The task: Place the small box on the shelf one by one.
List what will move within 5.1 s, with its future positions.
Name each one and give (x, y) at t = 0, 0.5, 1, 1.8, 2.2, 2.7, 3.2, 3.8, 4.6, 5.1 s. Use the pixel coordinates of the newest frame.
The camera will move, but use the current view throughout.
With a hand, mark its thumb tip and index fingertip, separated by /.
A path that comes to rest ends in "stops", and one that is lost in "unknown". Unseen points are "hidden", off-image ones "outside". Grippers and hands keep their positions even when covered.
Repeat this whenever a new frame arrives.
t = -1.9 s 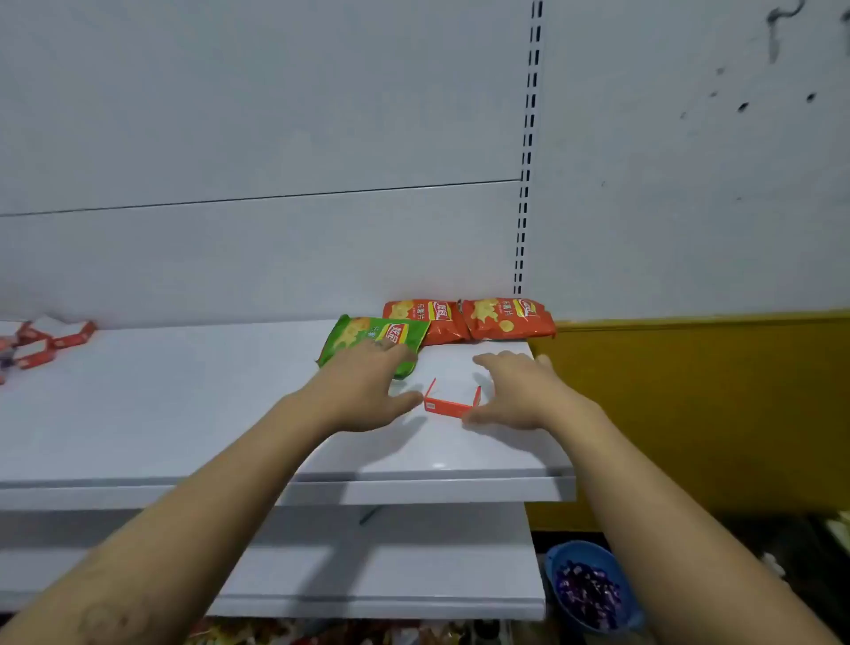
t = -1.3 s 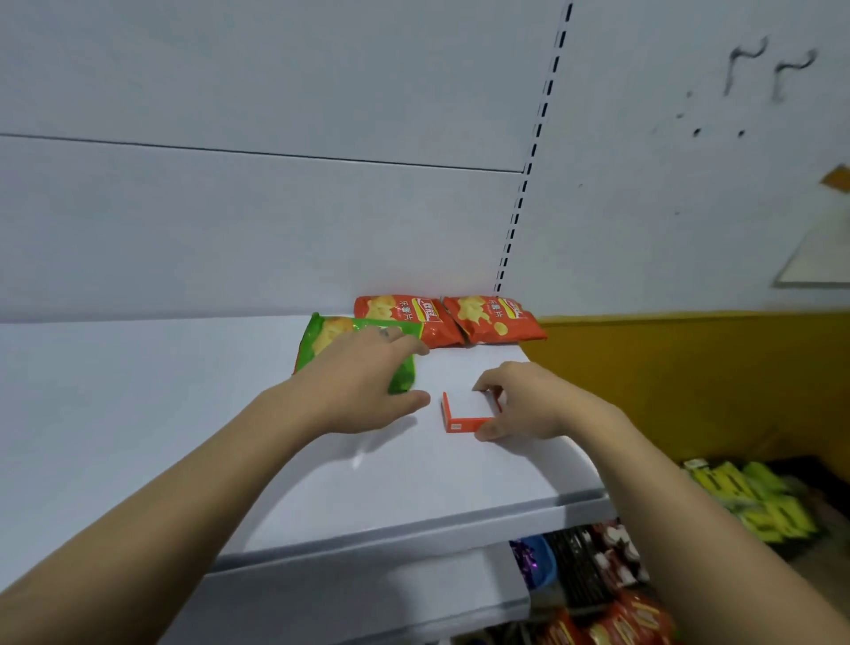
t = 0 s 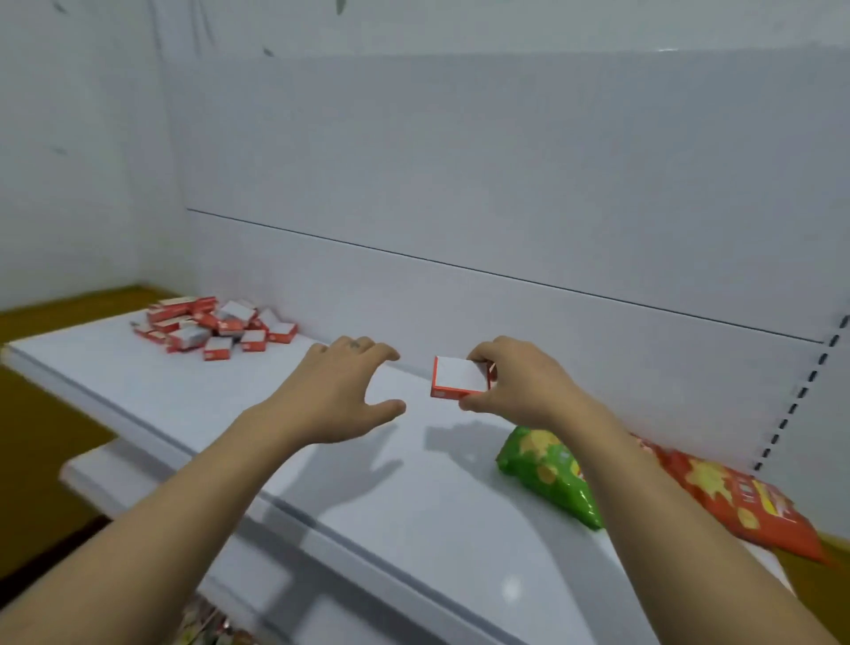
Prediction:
small red and white box: (460, 378) (218, 388) (190, 367) (344, 323) (358, 330) (343, 317) (322, 311) (319, 331) (310, 340) (320, 338)
left hand: (406, 400)/(400, 349) (142, 416)/(136, 358) (84, 394)/(96, 346) (308, 333)/(322, 303) (329, 336)/(348, 304) (323, 327)/(345, 290) (318, 323)/(327, 293) (309, 346)/(319, 319) (303, 351)/(312, 325) (311, 350)/(321, 320)
right hand: (459, 401)/(466, 369) (218, 409)/(223, 367) (189, 388)/(205, 344) (340, 336)/(354, 316) (356, 345)/(371, 324) (341, 330)/(358, 307) (322, 332)/(338, 309) (332, 327)/(318, 330) (318, 341)/(331, 334) (329, 353)/(341, 327)

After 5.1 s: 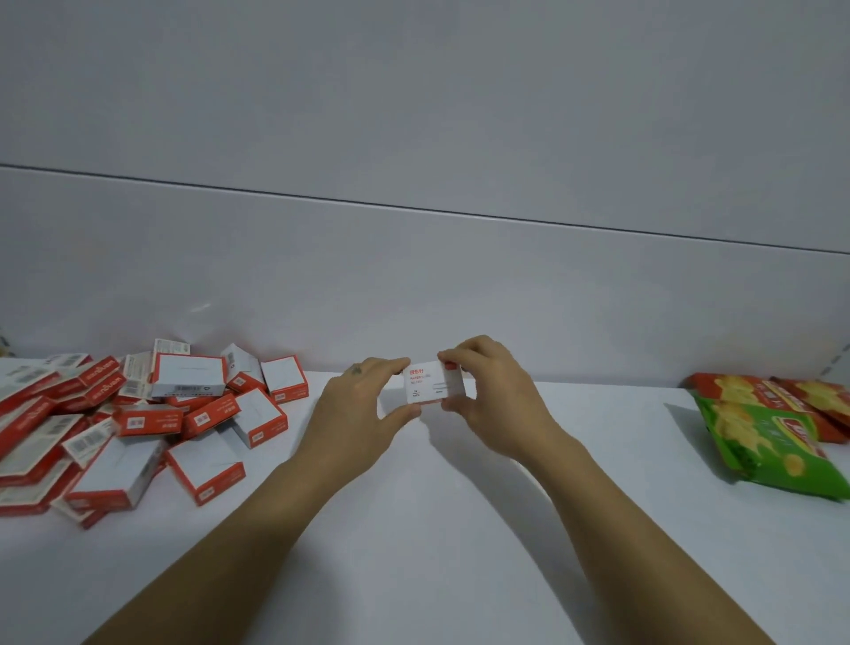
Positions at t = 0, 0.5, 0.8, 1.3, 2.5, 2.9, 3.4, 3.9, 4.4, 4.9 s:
small red and white box: (432, 382) (486, 378) stops
small red and white box: (205, 465) (205, 465) (205, 465) (205, 465) (201, 467) (325, 416) (439, 401) (415, 398) (424, 397) (418, 387)
left hand: (420, 404)/(404, 349) (445, 417)/(421, 369) (429, 418)/(406, 371) (424, 409)/(402, 362) (195, 493)/(177, 422) (295, 461)/(283, 380) (437, 425)/(430, 376) (422, 423)/(411, 374) (428, 431)/(432, 377) (422, 414)/(406, 361)
right hand: (445, 398)/(441, 351) (497, 391)/(492, 371) (500, 384)/(493, 369) (466, 362)/(476, 330) (195, 498)/(236, 472) (348, 443)/(329, 388) (457, 424)/(448, 372) (424, 408)/(430, 363) (413, 393)/(398, 393) (440, 386)/(427, 371)

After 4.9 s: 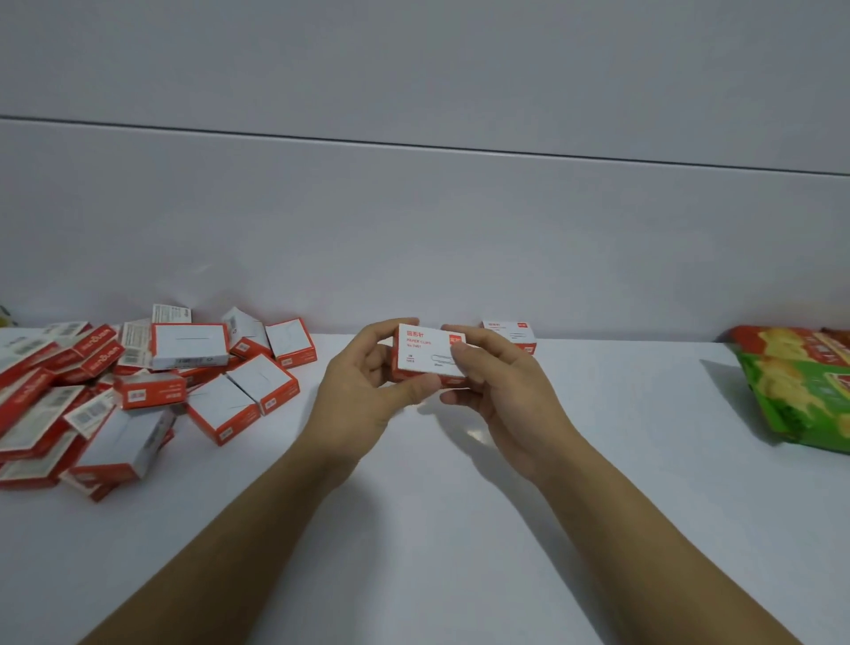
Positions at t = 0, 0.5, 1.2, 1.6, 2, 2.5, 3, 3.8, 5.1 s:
small red and white box: (430, 352) (431, 354) (542, 312) (563, 335) (554, 337) (548, 337) (561, 336) stops
small red and white box: (264, 383) (264, 383) (264, 383) (264, 383) (264, 383) (264, 383) (264, 383) (256, 381) (479, 360)
left hand: (436, 381)/(417, 323) (422, 378)/(408, 330) (470, 360)/(453, 316) (456, 377)/(443, 342) (461, 381)/(453, 349) (465, 383)/(455, 354) (381, 366)/(368, 325) (213, 428)/(211, 383) (485, 396)/(464, 343)
right hand: (455, 349)/(440, 334) (434, 389)/(436, 326) (558, 328)/(554, 288) (562, 341)/(557, 325) (561, 343)/(553, 329) (556, 345)/(549, 321) (405, 384)/(409, 322) (255, 404)/(260, 381) (463, 384)/(480, 350)

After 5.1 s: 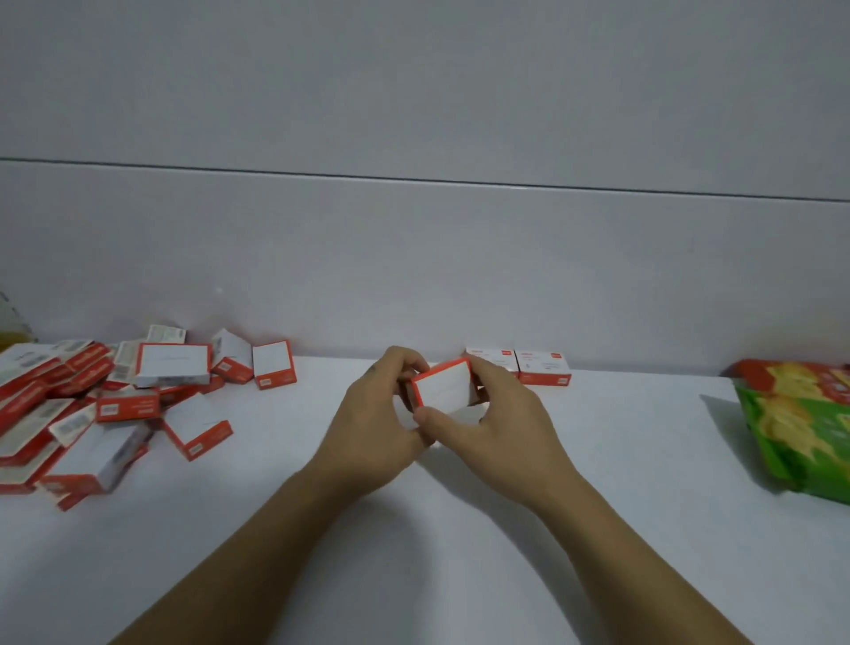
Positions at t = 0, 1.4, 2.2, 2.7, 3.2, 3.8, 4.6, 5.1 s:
small red and white box: (442, 387) (463, 381) (451, 374) (464, 392) (484, 398) (491, 387) (487, 400) (487, 400)
left hand: (449, 425)/(428, 369) (436, 387)/(424, 354) (440, 398)/(423, 355) (453, 414)/(438, 372) (444, 419)/(440, 385) (444, 417)/(442, 389) (440, 410)/(431, 368) (249, 433)/(233, 372)
right hand: (417, 410)/(440, 377) (459, 408)/(465, 339) (460, 384)/(467, 344) (463, 413)/(467, 357) (489, 413)/(487, 381) (501, 399)/(496, 371) (439, 409)/(450, 351) (298, 439)/(299, 362)

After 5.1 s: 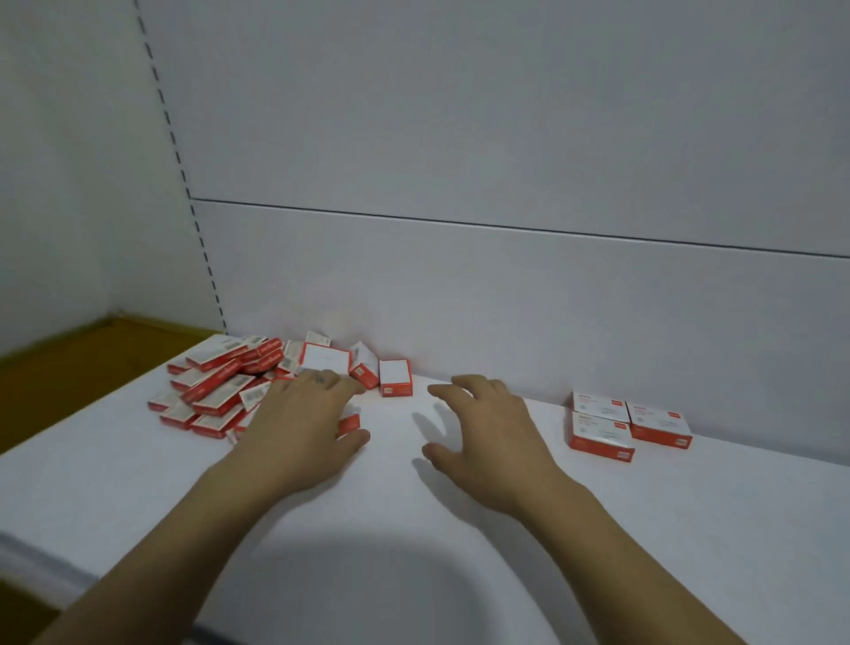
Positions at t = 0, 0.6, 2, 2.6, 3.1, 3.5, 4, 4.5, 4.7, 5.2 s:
small red and white box: (348, 420) hidden (580, 391) (591, 427) (596, 424) (597, 430) (617, 428) (608, 413) (604, 415) (681, 434)
left hand: (379, 425)/(373, 373) (367, 417)/(348, 397) (575, 421)/(578, 361) (597, 456)/(584, 403) (608, 460)/(589, 406) (606, 465)/(586, 405) (601, 432)/(603, 408) (597, 440)/(586, 381) (585, 436)/(581, 379) (575, 442)/(577, 399)
right hand: (420, 436)/(426, 373) (419, 463)/(428, 402) (611, 406)/(605, 370) (626, 435)/(628, 401) (619, 417)/(582, 410) (635, 438)/(610, 406) (614, 430)/(606, 398) (636, 422)/(631, 389) (606, 446)/(621, 395) (688, 451)/(693, 410)

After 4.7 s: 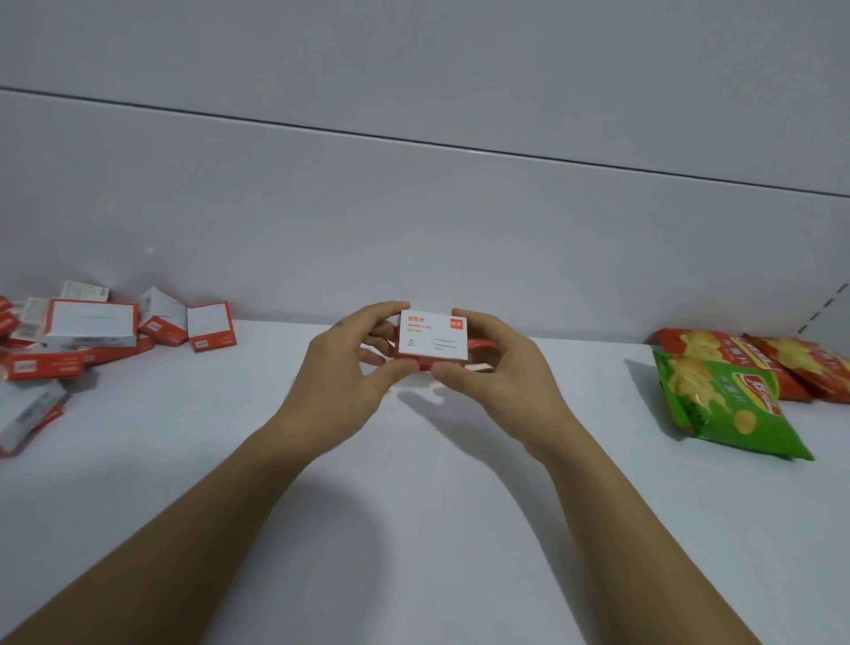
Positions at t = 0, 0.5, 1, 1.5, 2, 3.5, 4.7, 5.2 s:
small red and white box: (433, 335) (503, 340) (488, 355) stops
small red and white box: (90, 323) (90, 323) (90, 323) (90, 323) (90, 323) (203, 321) (320, 339) (308, 319)
left hand: (417, 359)/(410, 302) (410, 365)/(411, 322) (411, 381)/(409, 341) (414, 378)/(407, 332) (210, 372)/(195, 317) (132, 342)/(126, 271) (285, 358)/(287, 297) (245, 305)/(276, 309)
right hand: (436, 365)/(449, 312) (508, 353)/(513, 316) (498, 363)/(493, 348) (477, 361)/(486, 315) (267, 363)/(268, 291) (212, 346)/(176, 313) (327, 366)/(314, 309) (313, 324)/(309, 301)

